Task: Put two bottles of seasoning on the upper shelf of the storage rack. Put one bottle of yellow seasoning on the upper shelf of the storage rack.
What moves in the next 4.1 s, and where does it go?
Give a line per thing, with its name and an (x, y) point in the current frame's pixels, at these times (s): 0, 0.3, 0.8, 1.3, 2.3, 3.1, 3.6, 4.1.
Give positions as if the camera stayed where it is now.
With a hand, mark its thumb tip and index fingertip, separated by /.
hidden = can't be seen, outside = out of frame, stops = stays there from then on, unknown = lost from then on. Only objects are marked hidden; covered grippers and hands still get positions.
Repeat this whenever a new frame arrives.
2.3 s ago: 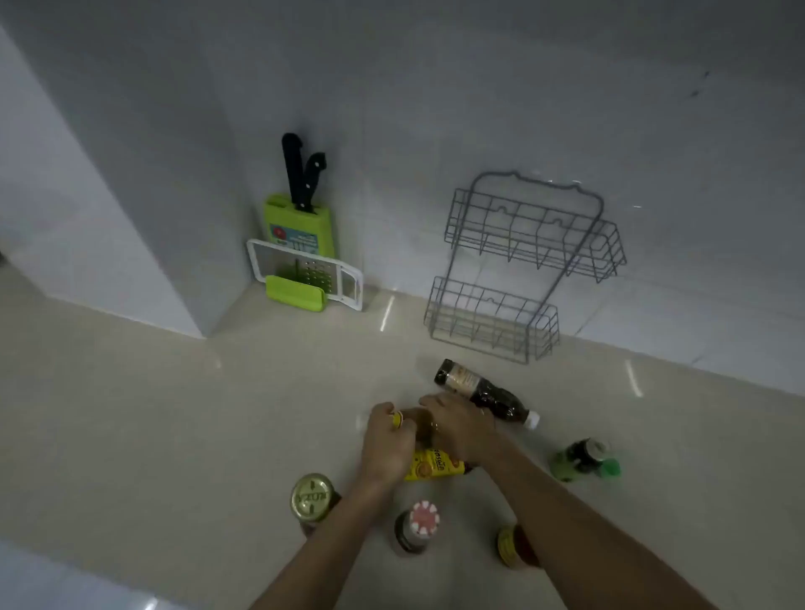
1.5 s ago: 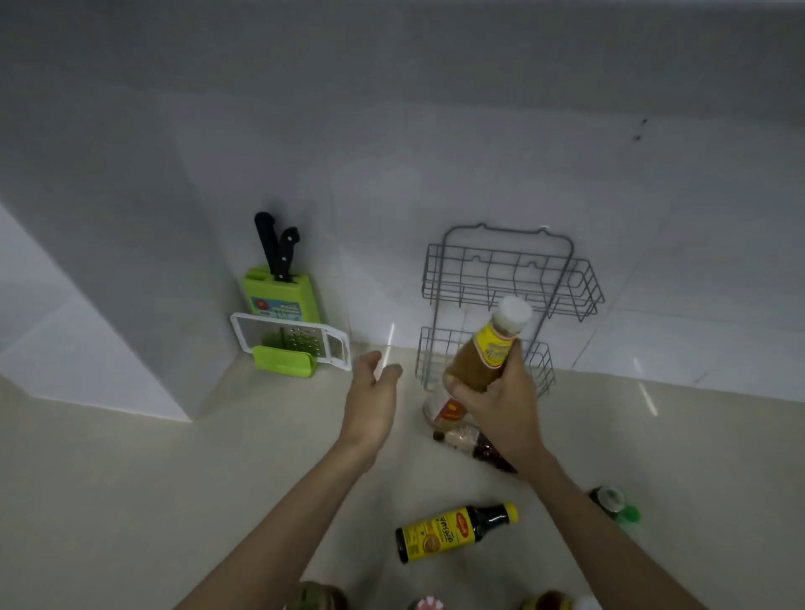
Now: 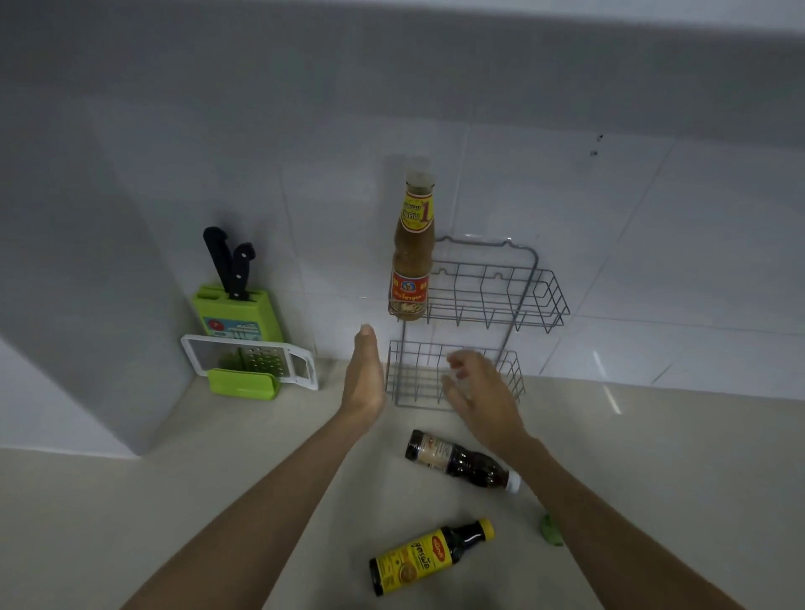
dark sauce bottle with white cap: (462, 462) (461, 463) (457, 438) (513, 306) (456, 267) stops
Maggi bottle with yellow cap and label: (429, 553) (429, 553) (429, 553) (429, 553) (429, 553) (429, 553) (428, 535) (477, 400)
left hand: (366, 326)/(368, 324) (400, 384)/(397, 379) (405, 375)/(405, 370) (399, 266)/(387, 258) (406, 259)/(398, 244) (425, 435)/(431, 434) (415, 558)/(411, 526) (471, 435)/(462, 408)
right hand: (443, 375)/(448, 358) (478, 497)/(479, 452) (455, 439)/(475, 427) (518, 264)/(536, 257) (448, 284)/(456, 260) (461, 496)/(451, 460) (471, 516)/(469, 500) (468, 401)/(474, 368)

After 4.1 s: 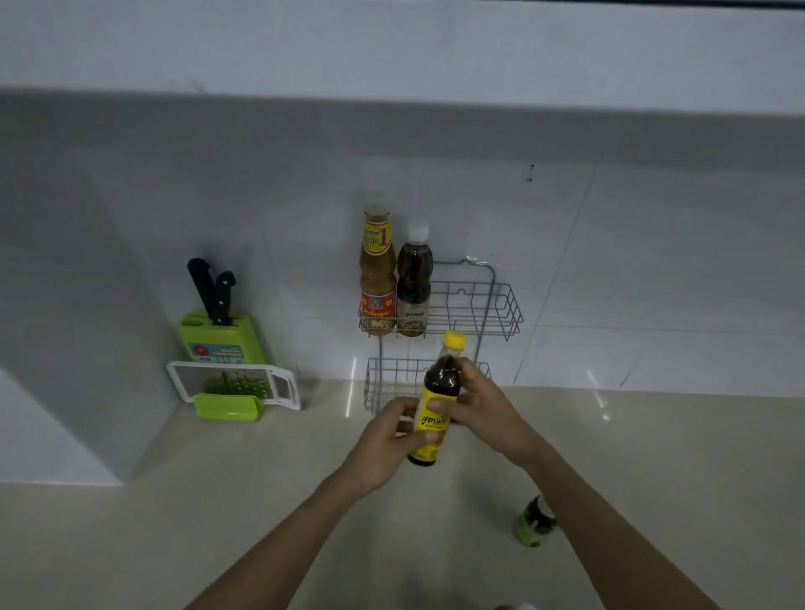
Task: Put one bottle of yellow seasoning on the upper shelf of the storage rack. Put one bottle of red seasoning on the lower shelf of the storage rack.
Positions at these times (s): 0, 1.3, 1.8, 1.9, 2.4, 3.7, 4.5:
Maggi bottle with yellow cap and label: (438, 400) (449, 283) stops
red sauce bottle with gold cap: hidden hidden outside outside outside (298, 567) (328, 530)
left hand: (434, 433)/(427, 410) (364, 347)/(362, 315) outside outside outside/(297, 599) (344, 549)/(342, 525) (374, 498)/(358, 490)
right hand: (428, 399)/(432, 370) (437, 299)/(476, 270) outside/(251, 604) outside (288, 521)/(247, 501) (319, 415)/(335, 423) (372, 428)/(371, 397)

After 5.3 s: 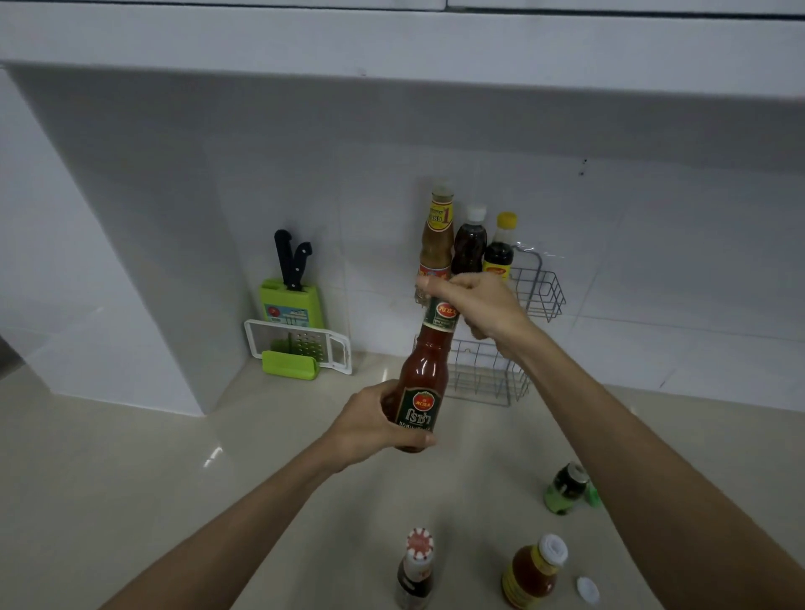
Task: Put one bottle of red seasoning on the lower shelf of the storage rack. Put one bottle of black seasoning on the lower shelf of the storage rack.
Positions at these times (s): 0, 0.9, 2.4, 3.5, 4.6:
red sauce bottle with gold cap: (425, 371) (433, 342) (426, 345) stops
black sauce bottle with red-and-white cap: (416, 572) (416, 572) (416, 572) (403, 482) (413, 466)
left hand: (434, 444)/(423, 396) (408, 389)/(399, 354) (373, 485)/(398, 440) (422, 484)/(438, 498) (446, 465)/(441, 472)
right hand: (419, 277)/(431, 299) (422, 354)/(432, 334) (417, 396)/(420, 380) (449, 395)/(420, 384) (448, 402)/(446, 387)

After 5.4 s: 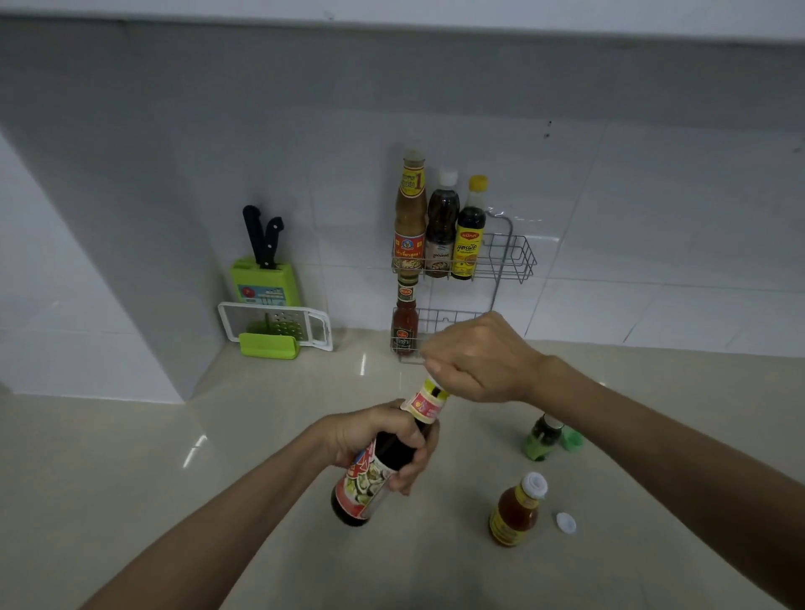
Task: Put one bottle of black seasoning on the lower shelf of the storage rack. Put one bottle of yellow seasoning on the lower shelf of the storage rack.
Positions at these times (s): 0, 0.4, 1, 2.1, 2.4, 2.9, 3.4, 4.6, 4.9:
black sauce bottle with red-and-white cap: (391, 453) (396, 429) (406, 386) (445, 305) (435, 313) (431, 318) (431, 318) (438, 320) (438, 320)
orange chili sauce bottle with yellow label: (517, 509) (517, 509) (517, 509) (517, 509) (517, 509) (517, 509) (517, 509) (519, 507) (503, 490)
small white bottle cap: (566, 522) (566, 522) (566, 522) hidden hidden hidden hidden hidden (537, 413)
left hand: (422, 447)/(421, 457) (427, 422)/(419, 428) (439, 391)/(427, 370) (418, 341)/(390, 309) (414, 343)/(397, 308) (407, 348)/(396, 309) (404, 350)/(401, 307) (539, 536)/(536, 509) (536, 490)/(527, 484)
right hand: (425, 358)/(451, 364) (408, 346)/(433, 361) (401, 322)/(417, 333) (432, 314)/(443, 301) (424, 319)/(434, 307) (422, 317)/(430, 313) (430, 331)/(438, 315) (566, 525)/(553, 511) (537, 410)/(529, 403)

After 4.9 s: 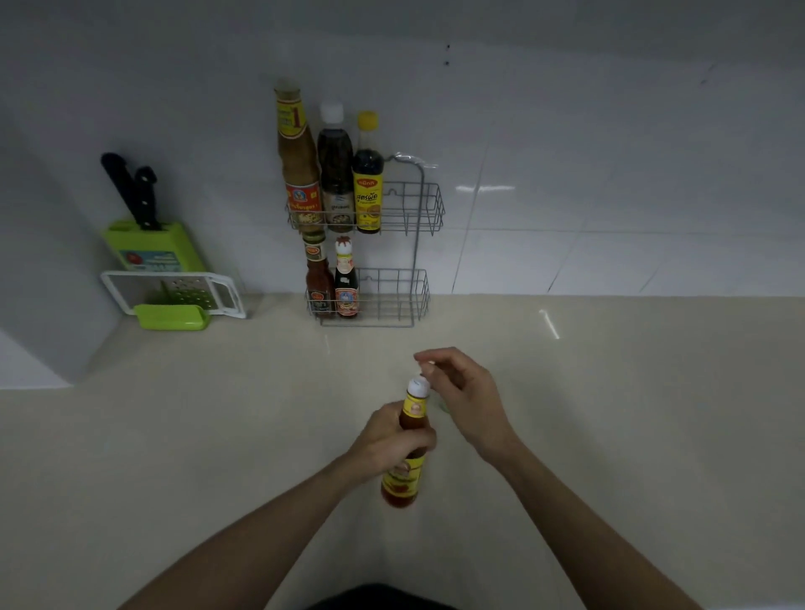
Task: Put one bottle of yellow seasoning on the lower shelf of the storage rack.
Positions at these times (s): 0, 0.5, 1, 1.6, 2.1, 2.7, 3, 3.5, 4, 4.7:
orange chili sauce bottle with yellow label: (407, 447) (386, 430) (386, 422) (378, 421) (378, 423) (363, 415) (361, 405) (352, 335) (368, 272) (365, 272)
small white bottle cap: (426, 370) (416, 350) (417, 346) (424, 366) (407, 361) (397, 350) (380, 319) (352, 267) (379, 237) (367, 242)
left hand: (431, 445)/(425, 439) (407, 430)/(419, 426) (409, 424)/(422, 422) (407, 430)/(403, 423) (403, 430)/(404, 426) (393, 418)/(389, 414) (398, 395)/(388, 383) (371, 407)/(361, 378) (346, 333)/(334, 291) (351, 311)/(336, 272)
right hand: (428, 367)/(419, 360) (426, 354)/(405, 337) (425, 350)/(407, 334) (411, 348)/(432, 367) (387, 330)/(417, 354) (379, 350)/(401, 346) (375, 332)/(394, 336) (326, 294)/(345, 294) (361, 287)/(371, 266) (357, 283)/(373, 273)

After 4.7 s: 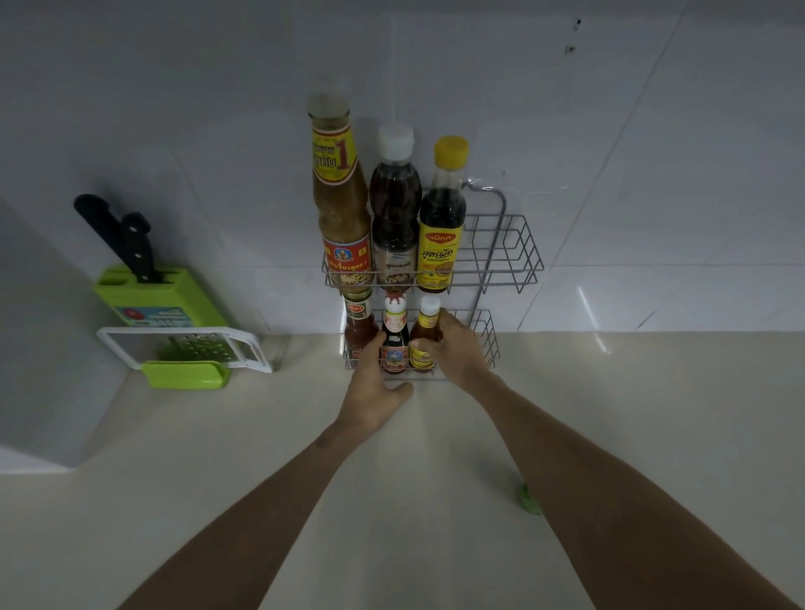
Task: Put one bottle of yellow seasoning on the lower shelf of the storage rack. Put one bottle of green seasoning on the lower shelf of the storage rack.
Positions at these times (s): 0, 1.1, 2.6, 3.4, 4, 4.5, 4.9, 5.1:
small dark bottle with green label: (530, 499) (530, 499) (488, 557) (497, 528) (498, 528) (500, 530) (505, 502) (498, 487)
small green bottle cap: hidden (581, 482) (552, 531) (564, 526) (564, 523) (565, 516) (566, 496) (561, 476)
left hand: (407, 388)/(385, 332) (531, 516)/(522, 442) (503, 574)/(529, 557) (525, 555)/(533, 511) (523, 553)/(533, 520) (525, 559)/(537, 525) (527, 547)/(528, 492) (517, 524)/(508, 467)
right hand: (411, 343)/(429, 327) (594, 508)/(573, 463) (550, 539)/(527, 510) (541, 501)/(566, 499) (547, 497)/(562, 493) (543, 511)/(542, 481) (534, 471)/(562, 488) (532, 452)/(538, 470)

